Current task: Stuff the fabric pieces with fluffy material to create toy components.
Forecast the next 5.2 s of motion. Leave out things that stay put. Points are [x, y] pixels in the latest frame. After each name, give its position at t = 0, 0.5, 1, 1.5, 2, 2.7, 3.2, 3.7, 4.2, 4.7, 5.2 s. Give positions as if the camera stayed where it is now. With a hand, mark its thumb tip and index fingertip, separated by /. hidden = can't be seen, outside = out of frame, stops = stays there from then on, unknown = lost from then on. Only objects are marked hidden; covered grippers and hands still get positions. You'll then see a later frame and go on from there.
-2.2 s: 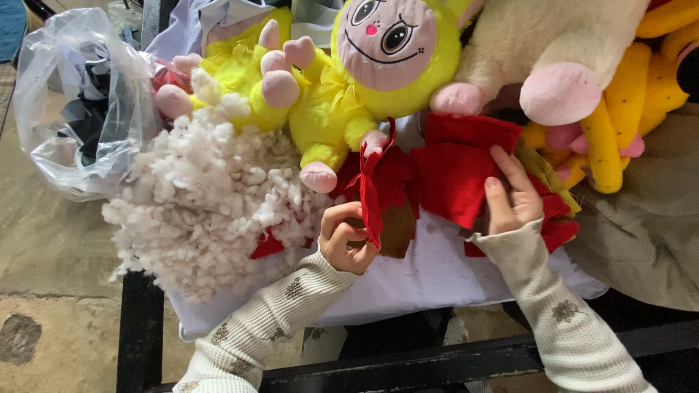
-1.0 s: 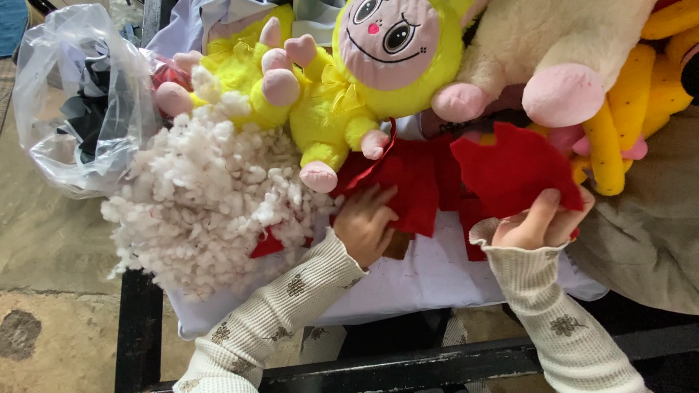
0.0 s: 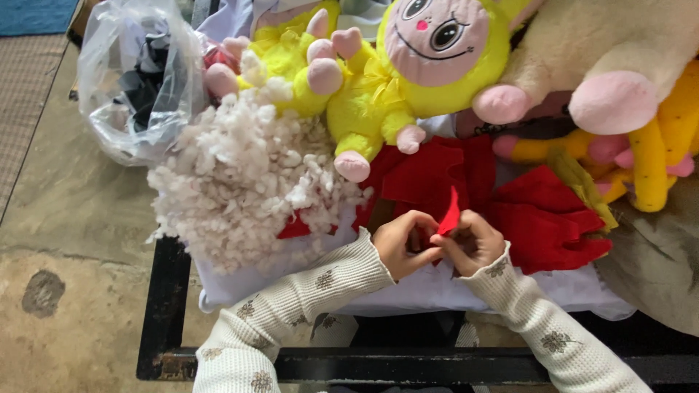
red fabric piece: [450, 213] [449, 230] [448, 230] [449, 228] [450, 227] [449, 227] [454, 220] [455, 219] [448, 230] stops
red fabric piece: [295, 227] [295, 227] [295, 227] [295, 227] [333, 241] [382, 259] [382, 248] [381, 247] [380, 246] [397, 257] [391, 251]
brown fabric piece: hidden hidden hidden hidden hidden [405, 174] [396, 168] [407, 165] [404, 163] [427, 179] [485, 166]
brown fabric piece: [382, 213] [382, 213] [382, 213] [382, 213] [382, 213] [373, 222] [390, 219] [389, 219] [387, 216] [393, 221] [398, 210]
pile of white stuffing: [249, 183] [249, 183] [234, 178] [229, 177] [237, 175] [236, 181] stops
left hand: [441, 253]/[436, 225] [367, 221]/[367, 191] [307, 187]/[311, 171] [307, 169]/[307, 164] [326, 186]/[324, 174] [374, 196]/[380, 167] [365, 183]/[376, 163] [367, 176]/[380, 154] [357, 164]/[379, 164] [380, 178]/[399, 173] [383, 181]/[394, 166]
right hand: [434, 236]/[447, 234] [435, 236]/[450, 238] [436, 233]/[448, 238] [437, 230]/[449, 239] [438, 233]/[451, 240] [437, 231]/[453, 239] [463, 207]/[475, 217] [466, 204]/[478, 214] [473, 206]/[484, 200] [429, 239]/[430, 208] [456, 218]/[466, 181]

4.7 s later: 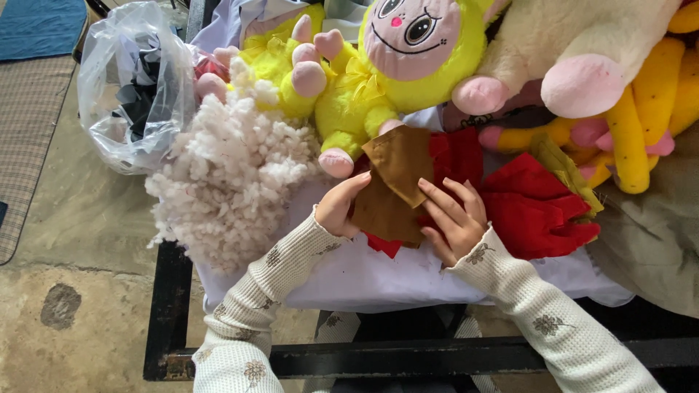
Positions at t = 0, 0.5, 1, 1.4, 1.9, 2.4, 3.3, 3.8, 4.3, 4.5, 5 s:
red fabric piece: [383, 243] [379, 238] [372, 197] stops
brown fabric piece: [400, 162] [450, 143] [443, 160] stops
brown fabric piece: [386, 213] [391, 202] [386, 178] [411, 213] [414, 220] [418, 217] [444, 197] [445, 201] [448, 193] stops
tuft of white stuffing: hidden hidden hidden hidden hidden hidden hidden hidden [343, 172] [412, 231] [457, 206]
left hand: [372, 172]/[392, 166] [376, 175]/[387, 160] [383, 189]/[358, 196] [421, 235]/[415, 223] [426, 239]/[423, 238] [416, 225]/[413, 221] [280, 153]/[277, 148] [261, 147]/[245, 135] [344, 188]/[344, 166] [407, 243]/[408, 217] [375, 200]/[388, 189]
right hand: [423, 229]/[423, 199] [449, 206]/[456, 169] [438, 222]/[431, 209] [418, 253]/[419, 210] [412, 251]/[417, 232] [438, 227]/[428, 231] [460, 213]/[461, 216] [466, 211]/[467, 210] [474, 205]/[488, 201] [407, 284]/[420, 226] [462, 210]/[489, 195]

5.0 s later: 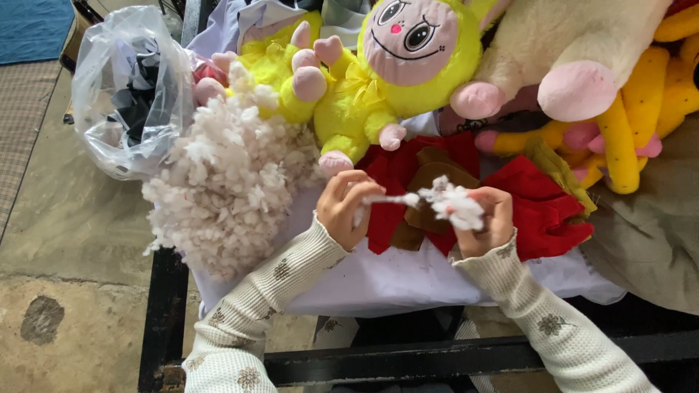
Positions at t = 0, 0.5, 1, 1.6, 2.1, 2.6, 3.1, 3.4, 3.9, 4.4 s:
tuft of white stuffing: [448, 203] [467, 210] [424, 233] [412, 224] [406, 220] [405, 225] [406, 238] [409, 236] [397, 220] [399, 221]
left hand: [368, 198]/[381, 188] [326, 212]/[310, 191] [409, 253]/[405, 211] [405, 232]/[405, 225] [395, 219]/[396, 216] [407, 239]/[401, 204] [407, 243]/[407, 232] [404, 239]/[406, 228] [387, 220]/[385, 206] [391, 222]/[388, 206]
right hand: [453, 208]/[478, 192] [469, 205]/[469, 189] [434, 245]/[419, 209] [426, 222]/[438, 209] [429, 224]/[427, 216] [419, 234]/[418, 224] [415, 235]/[413, 231] [430, 228]/[430, 230] [426, 264]/[444, 271] [428, 236]/[426, 223]

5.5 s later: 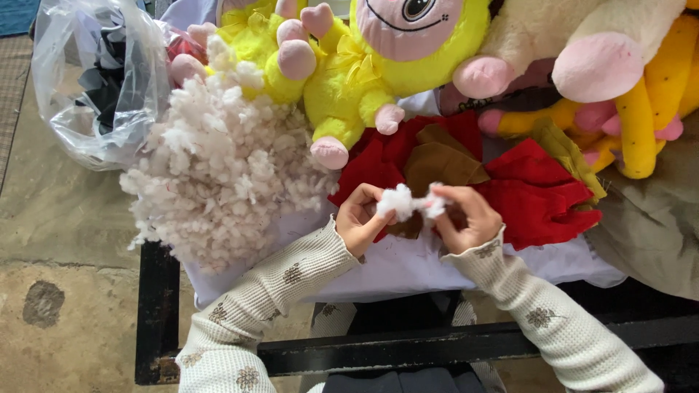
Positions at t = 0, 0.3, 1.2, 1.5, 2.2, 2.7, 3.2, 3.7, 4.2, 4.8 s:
tuft of white stuffing: [404, 203] [403, 206] [410, 205] [396, 217] [405, 207] [394, 210] [401, 206] [401, 226] [385, 198] [396, 205]
left hand: [391, 209]/[385, 202] [395, 212]/[393, 202] [396, 215]/[390, 184] [406, 221]/[405, 208] [407, 222]/[396, 208] [402, 216]/[394, 206] [401, 215]/[394, 200] [410, 236]/[402, 223] [386, 200]/[373, 180] [400, 208]/[397, 185]
right hand: [432, 205]/[432, 189] [448, 198]/[448, 171] [430, 206]/[434, 200] [406, 227]/[407, 222] [435, 207]/[431, 198] [416, 211]/[406, 207] [431, 207]/[434, 198] [423, 225]/[417, 216] [457, 190]/[449, 182] [404, 213]/[401, 201]

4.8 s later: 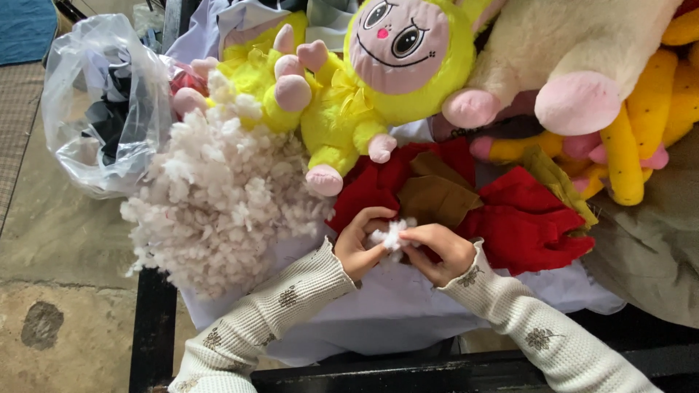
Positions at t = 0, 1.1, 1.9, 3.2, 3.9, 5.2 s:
tuft of white stuffing: [393, 236] [401, 245] [395, 247] [398, 244] [412, 241] [416, 227]
left hand: [398, 239]/[395, 215] [399, 249]/[397, 244] [396, 247]/[398, 240] [398, 248]/[395, 233] [404, 249]/[402, 242] [395, 236]/[392, 228]
right hand: [401, 245]/[398, 234] [412, 243]/[407, 235] [402, 253]/[397, 241] [400, 260]/[404, 233] [414, 248]/[420, 234] [439, 224]/[445, 217]

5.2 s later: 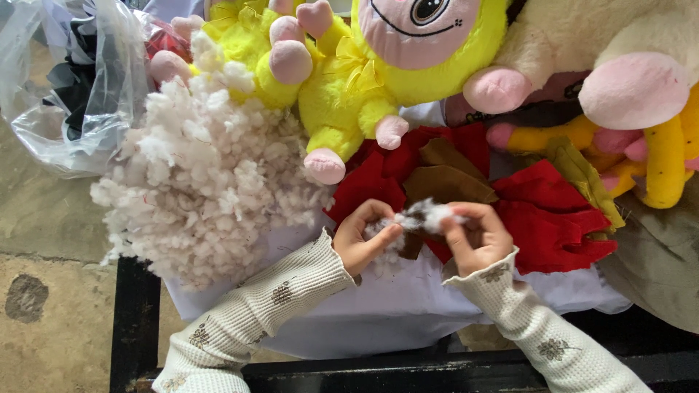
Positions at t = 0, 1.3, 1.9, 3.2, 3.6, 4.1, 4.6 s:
tuft of white stuffing: [422, 218] [426, 223] [454, 201] [434, 217] [415, 215] [427, 210] [407, 225]
left hand: [399, 227]/[395, 218] [405, 237]/[404, 234] [397, 227]/[393, 218] [405, 238]/[407, 231] [410, 231]/[413, 212] [401, 227]/[396, 213] [406, 229]/[412, 207]
right hand: [447, 216]/[453, 210] [455, 217]/[452, 205] [463, 202]/[463, 192] [446, 211]/[450, 201] [421, 235]/[431, 208] [446, 220]/[449, 207] [422, 233]/[422, 219]

